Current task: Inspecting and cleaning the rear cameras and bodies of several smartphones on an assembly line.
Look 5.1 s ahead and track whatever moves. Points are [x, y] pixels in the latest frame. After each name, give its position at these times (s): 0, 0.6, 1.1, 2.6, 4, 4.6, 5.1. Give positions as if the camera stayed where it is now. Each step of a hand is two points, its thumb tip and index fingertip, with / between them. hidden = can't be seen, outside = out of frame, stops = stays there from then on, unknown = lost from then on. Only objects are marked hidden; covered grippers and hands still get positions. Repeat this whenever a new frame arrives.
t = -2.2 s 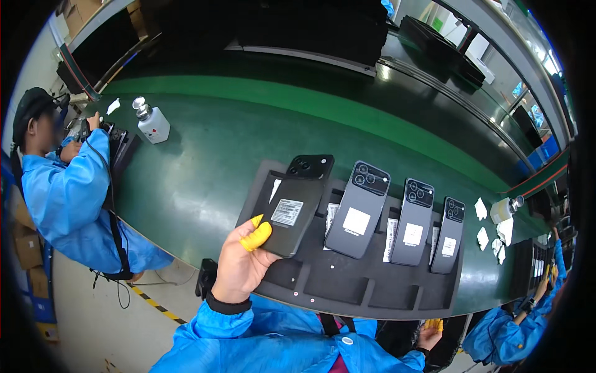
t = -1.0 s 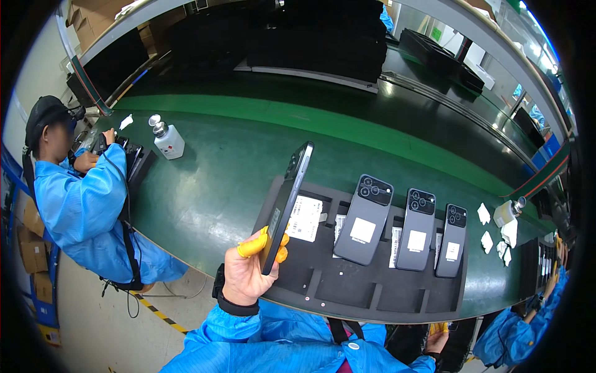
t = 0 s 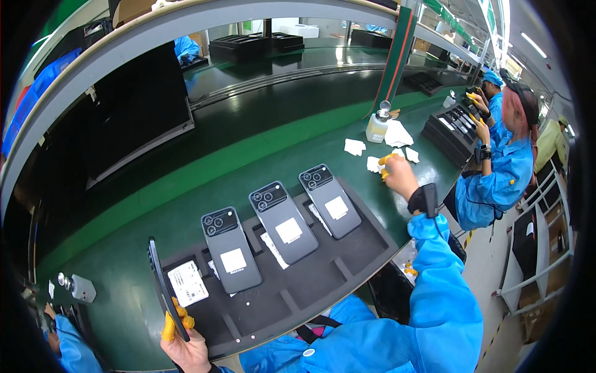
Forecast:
dark grey smartphone with white label: [165, 289] [161, 291] [161, 293] [196, 287] [178, 289] [185, 299] [183, 286]
small folded white wipe: [413, 156] [413, 156] [409, 155] [236, 173] [166, 337] [137, 312] [164, 334]
left hand: [163, 321]/[166, 299] [163, 320]/[171, 302] [164, 323]/[171, 304] [193, 324]/[203, 307] [191, 330]/[191, 309] [191, 334]/[190, 309] [194, 326]/[196, 306]
right hand: [387, 173]/[382, 164] [377, 176]/[375, 169] [413, 158]/[407, 155] [274, 166]/[255, 156] [212, 337]/[186, 331] [201, 324]/[165, 315] [208, 324]/[177, 316]

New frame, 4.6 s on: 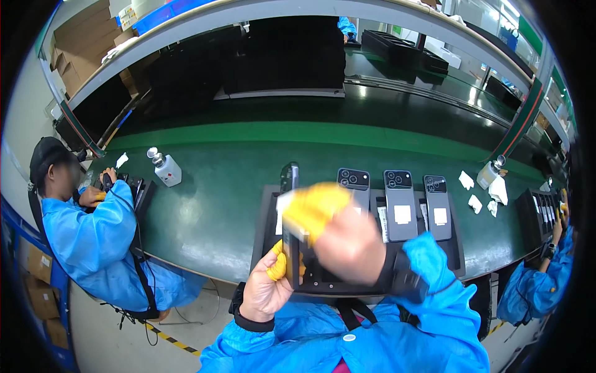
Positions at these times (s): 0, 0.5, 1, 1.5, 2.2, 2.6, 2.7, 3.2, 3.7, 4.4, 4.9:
dark grey smartphone with white label: [292, 226] [295, 215] [291, 228] [296, 217] [297, 226] [284, 212] [285, 213] [297, 207] [294, 207] [293, 234] [297, 219]
small folded white wipe: [285, 202] [292, 236] [294, 175] [289, 270] [297, 204] [332, 278] [340, 275] [352, 272] [360, 269] [380, 255] [385, 254]
left hand: [274, 258]/[288, 237] [279, 253]/[293, 237] [276, 253]/[290, 237] [282, 259]/[295, 236] [278, 254]/[291, 237] [267, 229]/[283, 219] [267, 224]/[284, 212] [280, 208]/[299, 195] [291, 219]/[301, 203] [257, 245]/[268, 229] [271, 242]/[267, 230]
right hand: [311, 249]/[293, 223] [316, 252]/[301, 230] [312, 221]/[297, 195] [314, 294]/[296, 275] [318, 225]/[302, 207] [348, 285]/[331, 274] [355, 280]/[338, 271] [362, 274]/[351, 267] [374, 274]/[361, 261] [385, 258]/[379, 249] [388, 259]/[384, 247]

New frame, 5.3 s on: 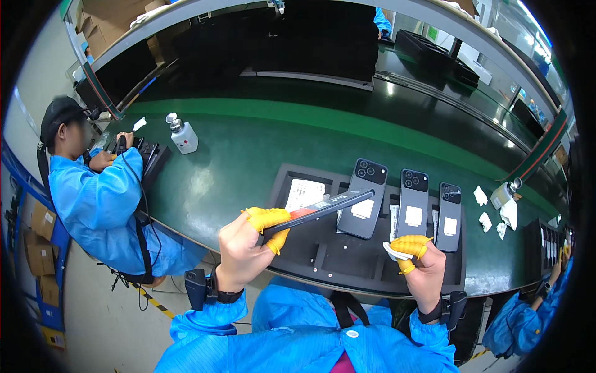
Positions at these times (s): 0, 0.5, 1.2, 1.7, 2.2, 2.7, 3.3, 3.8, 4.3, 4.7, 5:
dark grey smartphone with white label: [317, 211] [310, 213] [307, 218] [304, 204] [298, 203] [289, 176] [313, 187] [343, 185] stops
small folded white wipe: [396, 252] [394, 253] [393, 254] [389, 256] [390, 255] [396, 257] [415, 260] [437, 257] [466, 249] [498, 232] [517, 240]
left hand: [282, 227]/[281, 214] [282, 229]/[281, 217] [273, 235]/[267, 228] [271, 239]/[274, 234] [263, 244]/[275, 238] [265, 188]/[259, 178] [288, 212]/[276, 200] [275, 218]/[264, 200] [305, 268]/[314, 239] [308, 255]/[313, 225] [311, 262]/[315, 230]
right hand: [396, 258]/[395, 246] [395, 257]/[394, 246] [394, 257]/[393, 248] [390, 260]/[387, 251] [392, 260]/[391, 249] [396, 261]/[396, 251] [412, 265]/[413, 253] [435, 263]/[439, 251] [470, 256]/[469, 240] [499, 241]/[501, 227] [513, 244]/[516, 238]

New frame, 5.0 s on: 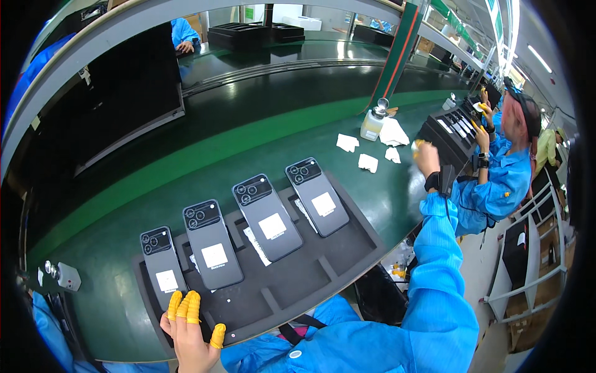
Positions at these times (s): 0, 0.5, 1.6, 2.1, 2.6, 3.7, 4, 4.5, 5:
square white wipe: [368, 163] [368, 163] [367, 154] [372, 168] [384, 115] [320, 204] [313, 204] [317, 212] [307, 214]
black foam tray: [254, 268] [254, 268] [254, 268] [254, 269] [255, 291] [264, 287] stops
left hand: [217, 325]/[195, 299] [203, 332]/[189, 310] [186, 311]/[169, 295] [255, 345]/[239, 319] [250, 366]/[243, 348] [333, 286]/[330, 257] [321, 282]/[332, 254] [311, 281]/[334, 248] [309, 287]/[322, 265]
right hand: [414, 152]/[413, 145] [366, 190]/[358, 185] [373, 162]/[369, 156] [388, 168]/[374, 156] [390, 123]/[389, 117] [339, 219]/[321, 207] [334, 220]/[317, 208] [337, 225]/[324, 215] [330, 227]/[311, 214]

